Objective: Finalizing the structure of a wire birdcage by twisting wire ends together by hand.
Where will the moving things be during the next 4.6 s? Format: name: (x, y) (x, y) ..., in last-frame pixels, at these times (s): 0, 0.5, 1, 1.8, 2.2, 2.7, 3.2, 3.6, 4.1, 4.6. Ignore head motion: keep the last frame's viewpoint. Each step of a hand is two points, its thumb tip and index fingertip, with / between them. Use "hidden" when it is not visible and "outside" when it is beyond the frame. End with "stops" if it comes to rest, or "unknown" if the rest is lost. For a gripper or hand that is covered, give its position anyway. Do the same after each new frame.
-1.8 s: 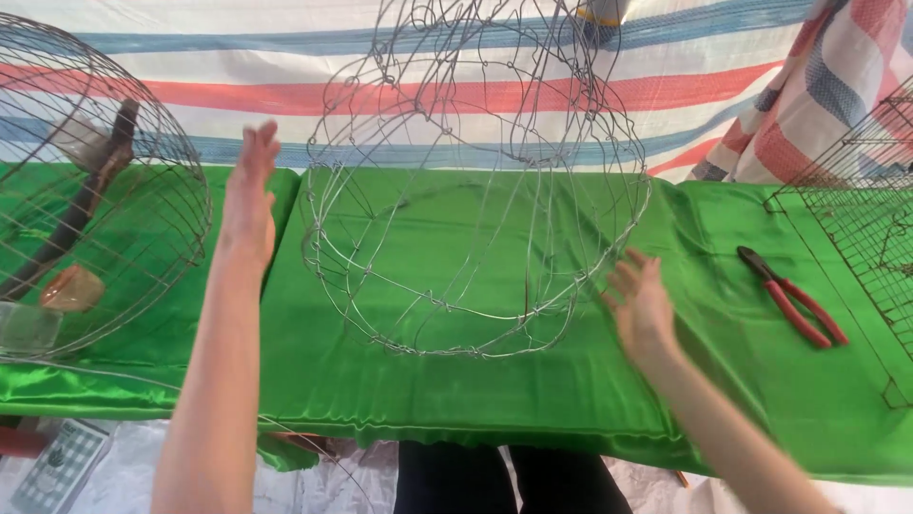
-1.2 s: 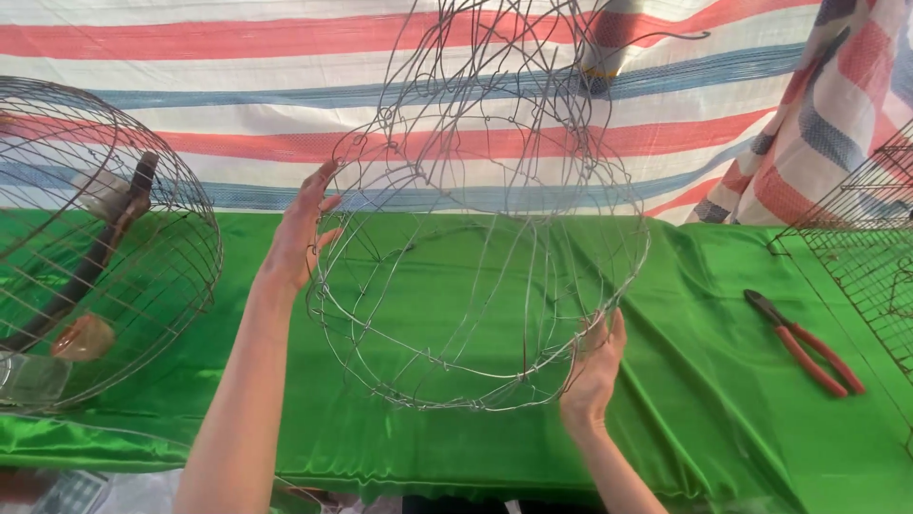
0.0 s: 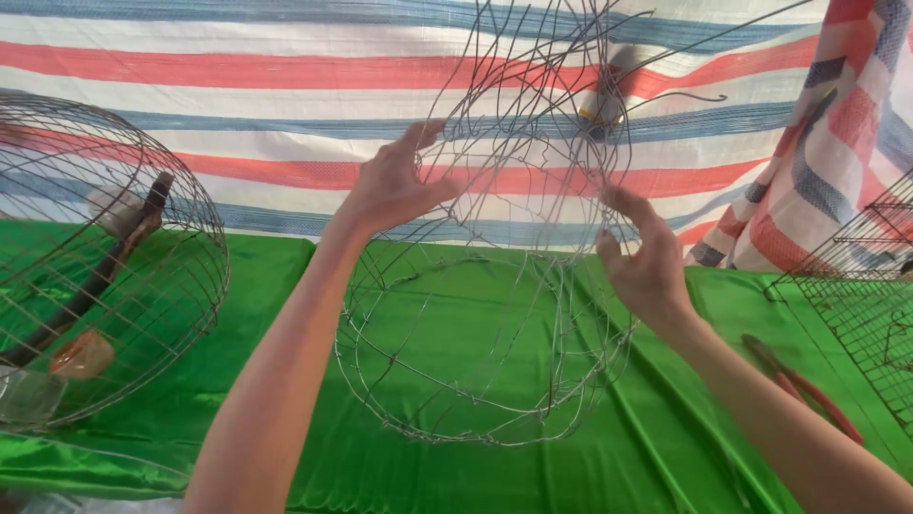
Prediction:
unfinished silver wire birdcage: (496, 264) (494, 266) (494, 264) (505, 238) (476, 216) (457, 209) (440, 210) (435, 202) (427, 191) (416, 189)
left hand: (459, 191)/(443, 125) (451, 207)/(440, 146) (439, 191)/(432, 151) (440, 108)/(425, 65) (416, 112)/(378, 82) (386, 115)/(373, 96) (374, 86)/(331, 86) (356, 84)/(325, 78) (466, 335)/(476, 330) (459, 320)/(451, 290)
right hand: (607, 237)/(610, 186) (616, 236)/(616, 191) (666, 265)/(686, 223) (698, 249)/(673, 239) (674, 252)/(656, 245) (534, 352)/(522, 334) (517, 346)/(510, 336) (497, 338)/(494, 329) (483, 319)/(480, 306) (475, 319)/(470, 306)

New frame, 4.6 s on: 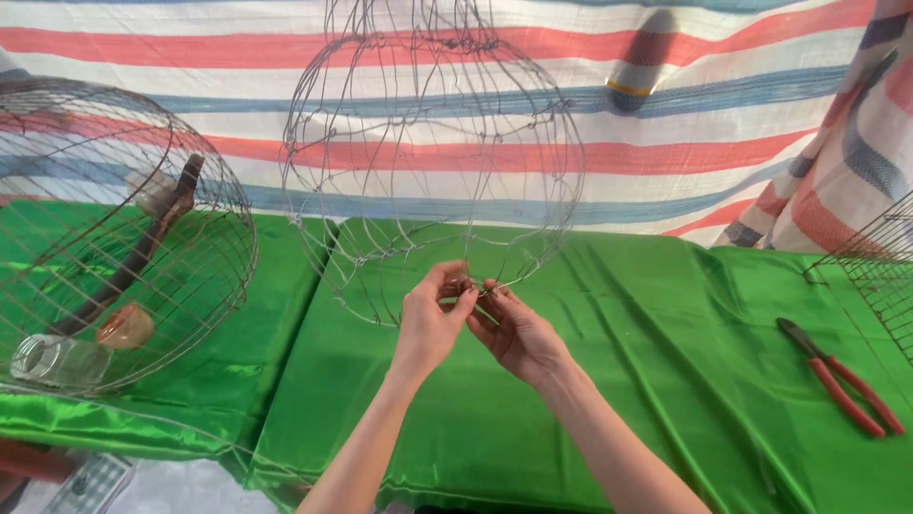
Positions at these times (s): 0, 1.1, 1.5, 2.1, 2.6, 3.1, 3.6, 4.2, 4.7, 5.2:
unfinished silver wire birdcage: (432, 164) (428, 160) (421, 156) (418, 157) (416, 158) (416, 153) (419, 156) (421, 153) (422, 157) (425, 162)
left hand: (476, 295)/(468, 265) (464, 285)/(467, 273) (462, 280)/(463, 266) (459, 281)/(459, 266) (458, 281)/(457, 267) (452, 274)/(452, 259) (452, 275)/(456, 263) (452, 279)/(458, 267) (455, 281)/(461, 267) (454, 308)/(454, 272)
right hand: (493, 295)/(488, 282) (496, 308)/(493, 277) (480, 290)/(474, 272) (476, 281)/(467, 269) (478, 278)/(465, 275) (480, 278)/(461, 266) (473, 291)/(462, 269) (475, 277)/(460, 290) (476, 281)/(468, 298) (517, 301)/(499, 290)

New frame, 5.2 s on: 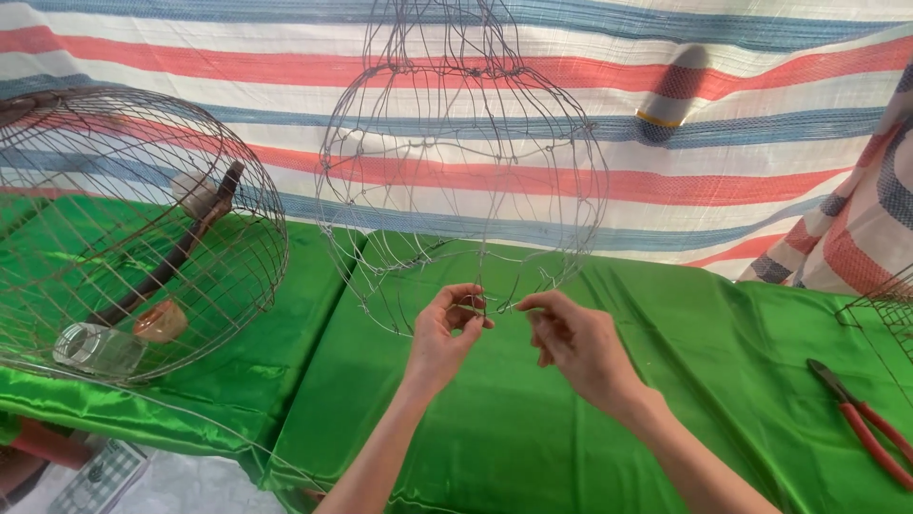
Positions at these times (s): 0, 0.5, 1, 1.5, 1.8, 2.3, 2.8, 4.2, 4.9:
left hand: (479, 326)/(480, 291) (497, 338)/(494, 311) (498, 330)/(504, 311) (502, 323)/(507, 311) (496, 312)/(502, 300) (492, 307)/(490, 296) (469, 303)/(479, 297) (469, 309)/(473, 303) (486, 322)/(472, 293)
right hand: (542, 324)/(525, 311) (515, 321)/(500, 319) (517, 311)/(516, 333) (522, 310)/(519, 319) (528, 365)/(515, 351) (498, 319)/(490, 315) (498, 323)/(487, 315) (490, 311)/(473, 303) (502, 307)/(484, 301)

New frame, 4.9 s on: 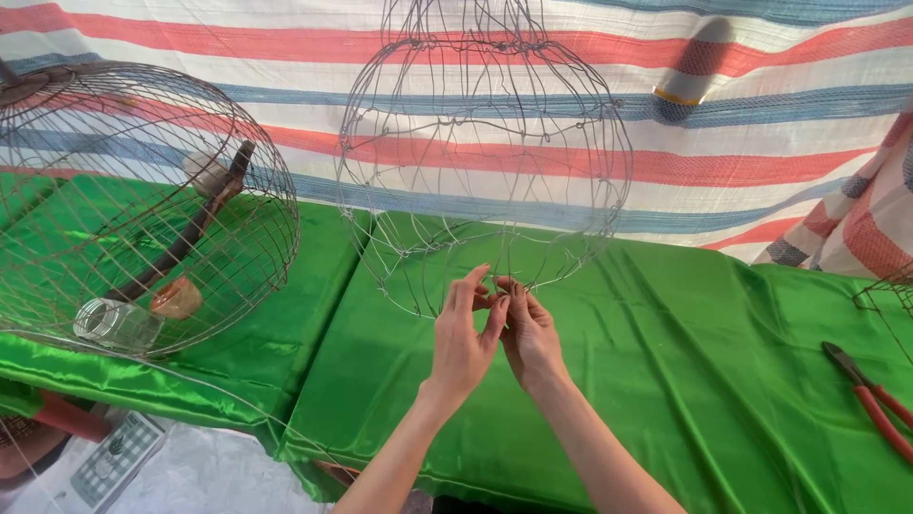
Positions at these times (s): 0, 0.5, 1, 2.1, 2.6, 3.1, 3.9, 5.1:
unfinished silver wire birdcage: (484, 163) (475, 161) (482, 165) (472, 171) (468, 172) (475, 171) (472, 172) (475, 180)
left hand: (503, 299)/(489, 270) (502, 282)/(513, 270) (514, 301)/(507, 283) (513, 286)/(523, 282) (508, 288)/(517, 276) (511, 293)/(519, 290) (522, 289)/(520, 291) (515, 306)/(514, 310)
right hand: (518, 285)/(500, 280) (522, 289)/(503, 279) (512, 264)/(499, 270) (503, 288)/(504, 294) (501, 290)/(505, 302) (494, 293)/(499, 291) (490, 297)/(485, 281) (492, 297)/(493, 301)

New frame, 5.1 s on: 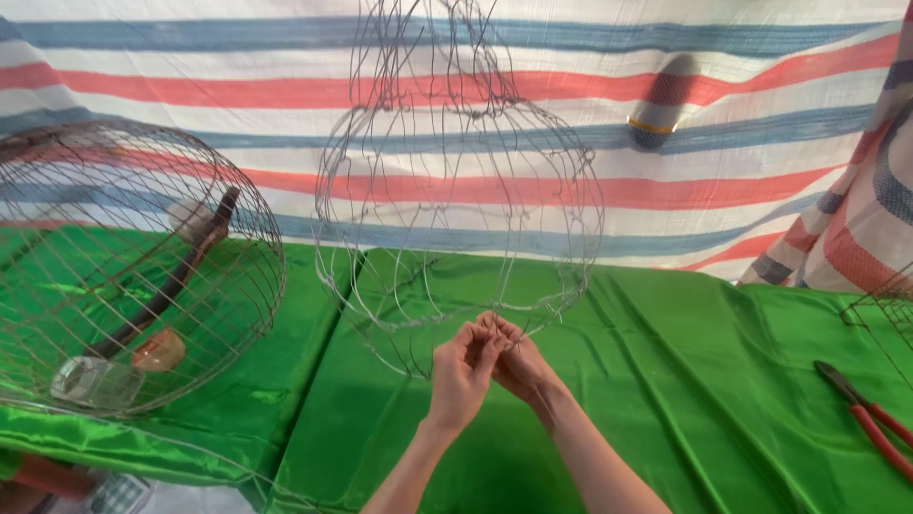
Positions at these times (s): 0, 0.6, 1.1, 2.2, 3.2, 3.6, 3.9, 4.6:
left hand: (503, 342)/(503, 346) (500, 342)/(503, 349) (503, 346)/(501, 350) (504, 358)/(503, 358) (498, 355)/(498, 359) (493, 357)/(493, 352) (494, 357)/(493, 355) (502, 359)/(492, 338)
right hand: (480, 332)/(482, 336) (501, 350)/(494, 362) (496, 332)/(489, 356) (491, 353)/(486, 353) (487, 347)/(484, 344) (495, 354)/(485, 347) (508, 360)/(494, 366) (504, 362)/(492, 360)

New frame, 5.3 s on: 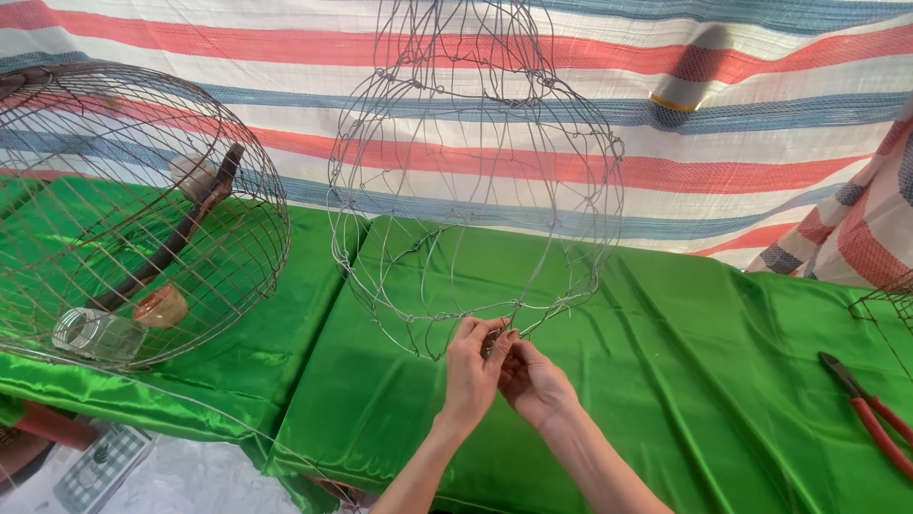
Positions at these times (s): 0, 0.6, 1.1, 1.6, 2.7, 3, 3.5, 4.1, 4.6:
unfinished silver wire birdcage: (475, 191) (482, 194) (489, 200) (475, 195) (461, 193) (481, 181) (474, 178) (470, 177) (469, 171)
left hand: (514, 336)/(509, 325) (519, 341)/(515, 334) (521, 351)/(516, 344) (515, 344)/(510, 335) (495, 335)/(498, 334) (478, 320)/(502, 322) (487, 332)/(487, 319) (474, 317)/(472, 313) (473, 303)/(478, 290)
right hand: (509, 337)/(506, 339) (511, 339)/(508, 343) (515, 345)/(510, 349) (516, 358)/(505, 345) (494, 347)/(484, 337) (533, 332)/(500, 332) (531, 315)/(494, 313) (523, 329)/(504, 314) (541, 274)/(523, 249)

